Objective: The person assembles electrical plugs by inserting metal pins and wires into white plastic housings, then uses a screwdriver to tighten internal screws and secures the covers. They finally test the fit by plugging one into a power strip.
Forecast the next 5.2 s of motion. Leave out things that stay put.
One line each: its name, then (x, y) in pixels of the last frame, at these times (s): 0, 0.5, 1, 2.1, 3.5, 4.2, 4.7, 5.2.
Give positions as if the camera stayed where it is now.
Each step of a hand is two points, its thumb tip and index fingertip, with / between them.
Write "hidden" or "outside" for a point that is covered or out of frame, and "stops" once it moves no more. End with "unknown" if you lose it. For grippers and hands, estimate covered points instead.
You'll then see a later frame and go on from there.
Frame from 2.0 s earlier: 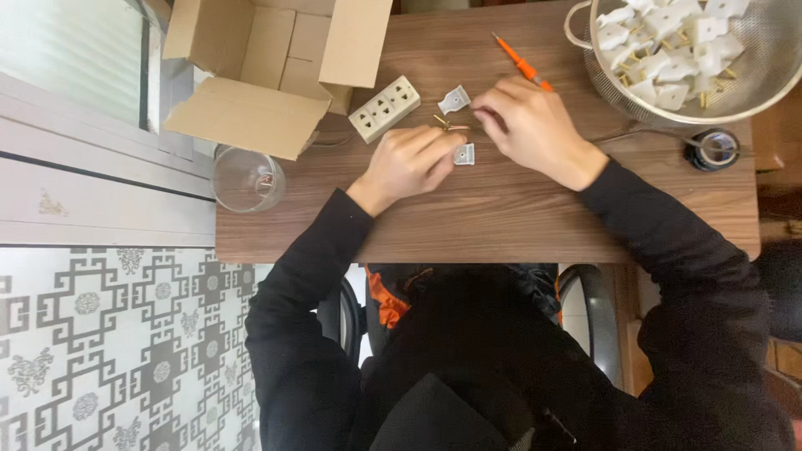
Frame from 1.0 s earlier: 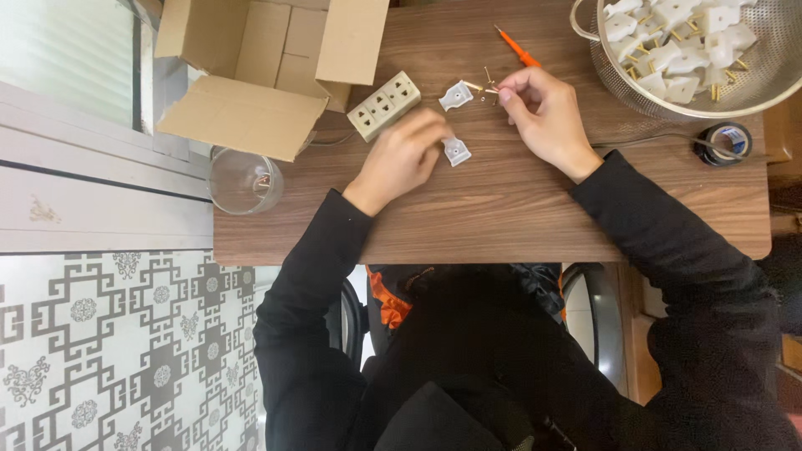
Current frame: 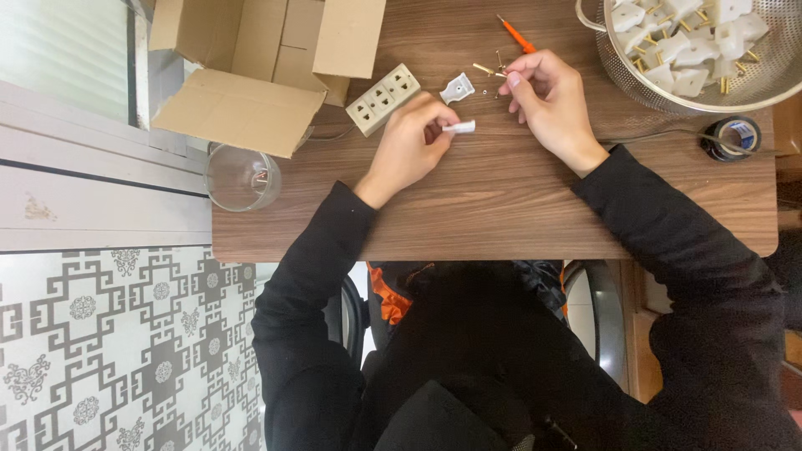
white plastic plug housing half: (460, 128) (460, 78) (442, 78) (477, 98) (481, 114) (477, 120) (472, 112) (464, 104)
electrical cord with two brass pins: (496, 74) (489, 90) (480, 111) (486, 102) (479, 109) (478, 110) (476, 109) (472, 102)
left hand: (450, 131)/(454, 129) (455, 89)/(456, 75) (451, 91)/(444, 53) (466, 108)/(473, 77) (480, 122)/(480, 99) (474, 113)/(478, 101) (462, 103)/(465, 91) (448, 94)/(460, 84)
right hand: (509, 75)/(509, 73) (496, 90)/(499, 99) (486, 105)/(491, 111) (492, 96)/(502, 101) (488, 104)/(493, 106) (483, 115)/(485, 112) (490, 119)/(492, 127) (495, 107)/(494, 115)

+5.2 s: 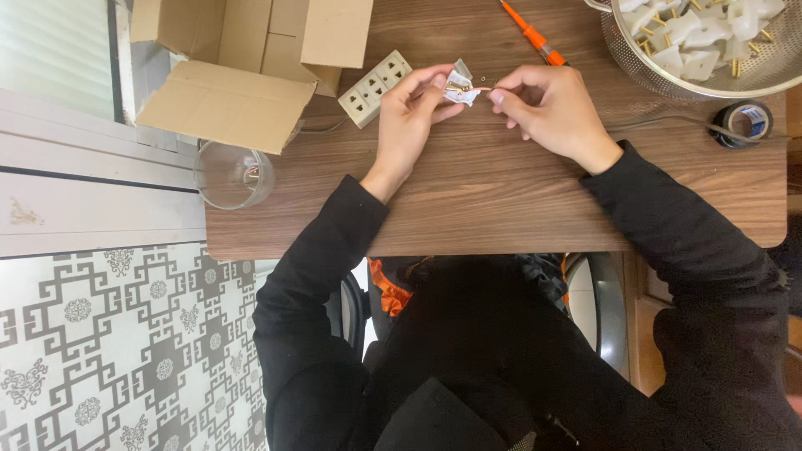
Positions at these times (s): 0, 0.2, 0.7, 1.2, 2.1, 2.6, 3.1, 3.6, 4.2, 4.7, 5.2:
white plastic plug housing half: (461, 91) (466, 95) (469, 100) (464, 109) stops
electrical cord with two brass pins: (470, 89) (472, 85) (474, 85) (471, 88) (467, 98) (460, 98) (456, 100) (454, 108) stops
left hand: (444, 80)/(457, 69) (448, 82)/(461, 71) (453, 87)/(464, 74) (445, 102)/(452, 90) (454, 111)/(456, 93) (448, 105)/(450, 97) (444, 111)/(445, 107) (452, 122)/(451, 114) (446, 103)/(447, 95) (446, 105)/(445, 105) (445, 105)/(447, 103)
right hand: (494, 94)/(493, 102) (494, 91)/(493, 102) (496, 89)/(498, 108) (493, 101)/(496, 103) (483, 103)/(484, 103) (477, 101)/(480, 103) (477, 103)/(478, 99) (472, 110)/(459, 106) (473, 107)/(459, 106) (476, 107)/(467, 102) (477, 105)/(460, 100)

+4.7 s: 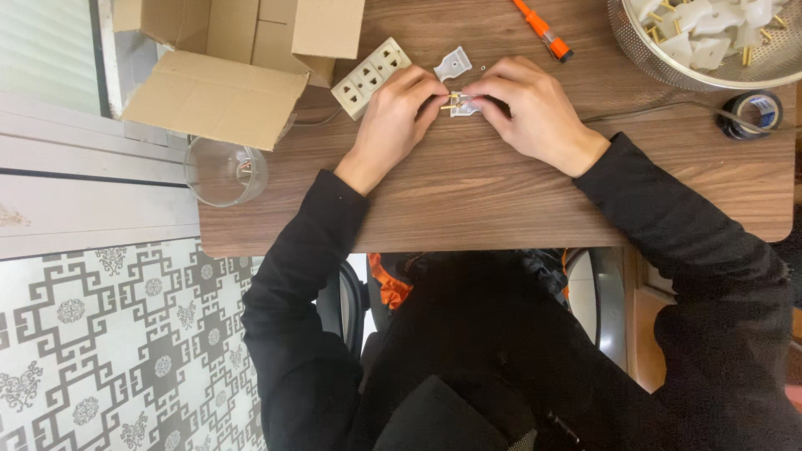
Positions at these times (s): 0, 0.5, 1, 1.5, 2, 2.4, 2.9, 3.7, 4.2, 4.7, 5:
left hand: (444, 96)/(443, 96) (444, 96)/(445, 95) (446, 92)/(451, 84) (445, 115)/(448, 103) (443, 107)/(440, 107) (433, 108)/(437, 113) (434, 111)/(438, 114) (435, 112)/(440, 116) (431, 108)/(441, 111) (450, 111)/(440, 118) (448, 118)/(447, 114)
right hand: (476, 98)/(466, 93) (477, 97)/(459, 91) (457, 121)/(459, 97) (464, 117)/(457, 97) (462, 115)/(456, 98) (463, 113)/(457, 98) (455, 106)/(456, 98) (464, 102)/(453, 101) (463, 100)/(454, 100) (454, 108)/(455, 101) (455, 107)/(457, 102)

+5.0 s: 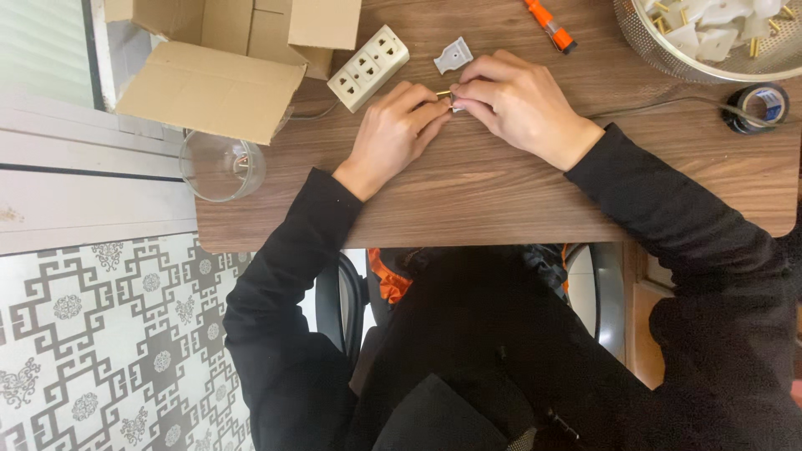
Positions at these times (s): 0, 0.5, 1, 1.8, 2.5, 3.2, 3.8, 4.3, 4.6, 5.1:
left hand: (449, 112)/(447, 109) (456, 109)/(453, 104) (455, 112)/(456, 106) (458, 114)/(455, 105) (449, 99)/(452, 93) (444, 94)/(449, 90) (453, 110)/(454, 93) (451, 109)/(452, 105) (446, 101)/(447, 109) (445, 105)/(451, 104)
right hand: (455, 101)/(458, 96) (458, 102)/(457, 95) (464, 103)/(461, 88) (458, 112)/(462, 104) (471, 105)/(468, 105) (464, 107)/(460, 93) (467, 105)/(463, 89) stops

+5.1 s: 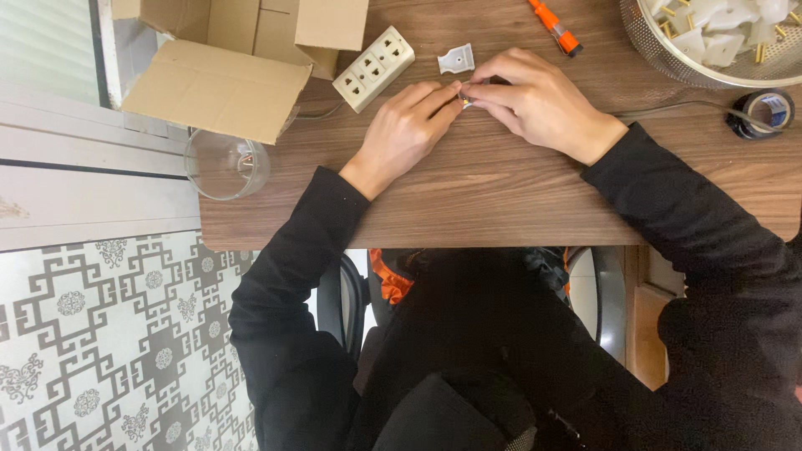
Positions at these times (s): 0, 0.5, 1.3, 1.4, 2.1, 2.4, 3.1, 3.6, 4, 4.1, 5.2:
white plastic plug cover half: (456, 59) (456, 59) (456, 59) (456, 59) (462, 53) (528, 35) (549, 68) (549, 79) (538, 77) (488, 94) (469, 87)
right hand: (473, 101)/(463, 91) (480, 101)/(479, 103) (474, 108)/(469, 103) (473, 106)/(472, 102) (473, 58)/(474, 44) (541, 43)/(520, 33) (539, 91)/(552, 67) (550, 90)/(548, 77) (528, 100)/(524, 76) (485, 118)/(478, 91) (466, 104)/(470, 96)

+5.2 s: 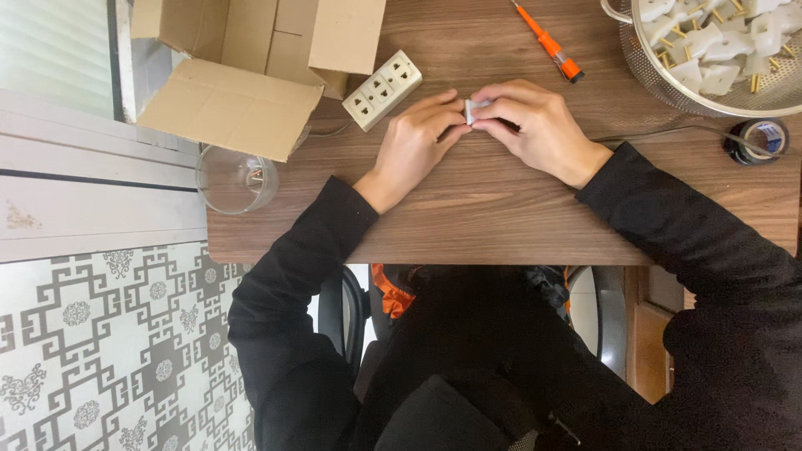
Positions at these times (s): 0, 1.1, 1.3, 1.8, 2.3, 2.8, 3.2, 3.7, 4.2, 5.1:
white plastic plug housing half: (475, 118) (483, 118) (486, 122) (485, 141) (490, 104) (495, 105) (497, 110) (493, 123) (497, 128) (493, 138)
white plastic plug cover half: (476, 109) (483, 113) (488, 117) (486, 136) (494, 99) (500, 100) (500, 107) (493, 117) (496, 122) (492, 130)
electrical cord with two brass pins: (466, 116) (468, 117) (475, 119) (473, 139) (483, 101) (484, 101) (486, 105) (480, 125) (482, 128) (484, 134)
left hand: (470, 130)/(467, 120) (479, 131)/(478, 99) (480, 136)/(479, 104) (481, 147)/(483, 120) (485, 122)/(482, 87) (485, 120)/(488, 85) (493, 124)/(492, 86) (494, 132)/(493, 95) (497, 140)/(492, 118) (495, 141)/(500, 103)
right hand: (473, 125)/(476, 117) (485, 124)/(491, 117) (485, 123)/(490, 113) (481, 145)/(488, 128) (487, 119)/(502, 100) (488, 115)/(501, 91) (489, 116)/(506, 105) (501, 123)/(498, 102) (506, 128)/(497, 112) (494, 138)/(495, 116)

